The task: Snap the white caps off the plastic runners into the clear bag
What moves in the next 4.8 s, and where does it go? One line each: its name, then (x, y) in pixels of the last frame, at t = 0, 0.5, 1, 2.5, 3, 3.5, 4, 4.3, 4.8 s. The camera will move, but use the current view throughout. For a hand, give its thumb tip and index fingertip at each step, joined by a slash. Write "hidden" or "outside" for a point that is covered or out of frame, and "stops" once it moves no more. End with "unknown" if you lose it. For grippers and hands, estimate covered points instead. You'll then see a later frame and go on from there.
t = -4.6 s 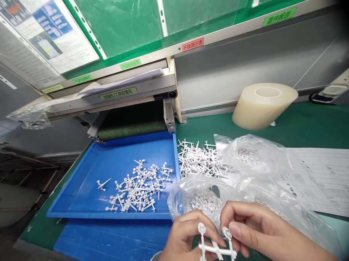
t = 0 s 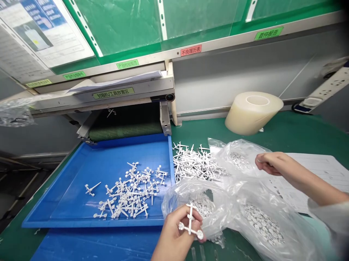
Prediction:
white plastic runner: (190, 221) (185, 211) (193, 223) (200, 226) (202, 226) (196, 212) hidden hidden hidden
white plastic runner: hidden hidden hidden hidden (126, 165) (126, 165) (126, 165) (126, 165) (136, 166)
small white cap: hidden hidden (206, 237) (216, 237) (217, 236) hidden hidden hidden hidden
left hand: (203, 220)/(201, 224) (183, 212)/(191, 206) (198, 221)/(207, 224) (202, 223)/(210, 222) (203, 224)/(210, 229) (186, 207)/(196, 200) (159, 159)/(158, 153) (127, 162)/(125, 161) (139, 166)/(139, 167)
right hand: (253, 154)/(260, 170) (238, 157)/(236, 157) unknown

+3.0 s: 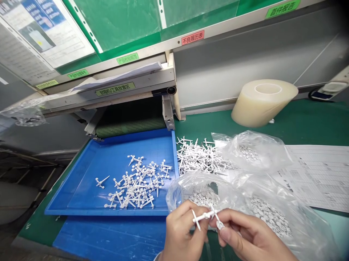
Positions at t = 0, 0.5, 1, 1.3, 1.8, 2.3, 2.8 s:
white plastic runner: (205, 216) (199, 203) hidden hidden hidden hidden hidden
white plastic runner: (133, 159) (133, 159) (133, 159) (131, 159) (140, 160) (199, 221) (202, 230)
left hand: (206, 214)/(214, 219) (189, 198)/(199, 192) (163, 153)/(162, 148) (132, 157)/(131, 156) (143, 160)/(143, 161) (201, 218)/(201, 224) (202, 223)/(206, 224)

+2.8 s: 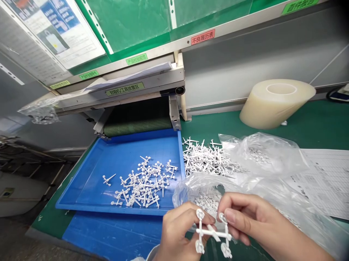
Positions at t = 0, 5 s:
left hand: (213, 226)/(217, 227) (186, 151)/(183, 147)
right hand: (219, 211)/(224, 227) (209, 193)/(210, 203)

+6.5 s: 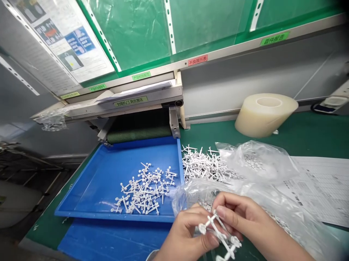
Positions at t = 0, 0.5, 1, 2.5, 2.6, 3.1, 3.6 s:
white plastic runner: (219, 236) (214, 235) (216, 239) (202, 219) (202, 217) (207, 223) (222, 246)
left hand: (226, 240)/(234, 241) (219, 236)/(229, 242) (220, 234)/(231, 231) (199, 215)/(204, 218) (199, 215)/(203, 219) (211, 222)/(210, 229) (215, 236)/(223, 245)
right hand: (212, 208)/(217, 222) (222, 211)/(223, 232) (217, 214)/(230, 232) unknown

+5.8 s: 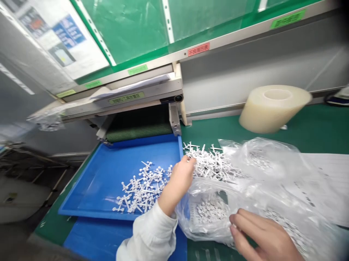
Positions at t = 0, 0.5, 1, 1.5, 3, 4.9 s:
white plastic runner: hidden hidden (147, 174) (156, 181) (207, 243) (194, 234)
left hand: (191, 167)/(197, 165) (154, 177)/(153, 175) (150, 168)/(149, 171) (160, 179)/(154, 181) (209, 242)/(219, 239) (192, 223)/(200, 218)
right hand: (231, 223)/(237, 243) (218, 211)/(205, 213) (212, 217)/(207, 224) (198, 211)/(196, 221) (212, 220)/(222, 238) unknown

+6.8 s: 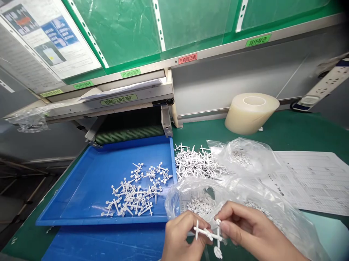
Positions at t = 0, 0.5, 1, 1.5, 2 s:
white plastic runner: (207, 233) (201, 219) (202, 216) hidden hidden
small white cap: (218, 252) (214, 230) (213, 223) (217, 217) hidden
left hand: (206, 229)/(210, 237) (201, 217)/(199, 228) (199, 217)/(204, 217) (184, 173)/(192, 175) (155, 160)/(155, 160)
right hand: (215, 224)/(219, 233) (218, 219)/(212, 227) (207, 221)/(218, 242) (215, 222)/(210, 223) (196, 206)/(192, 203)

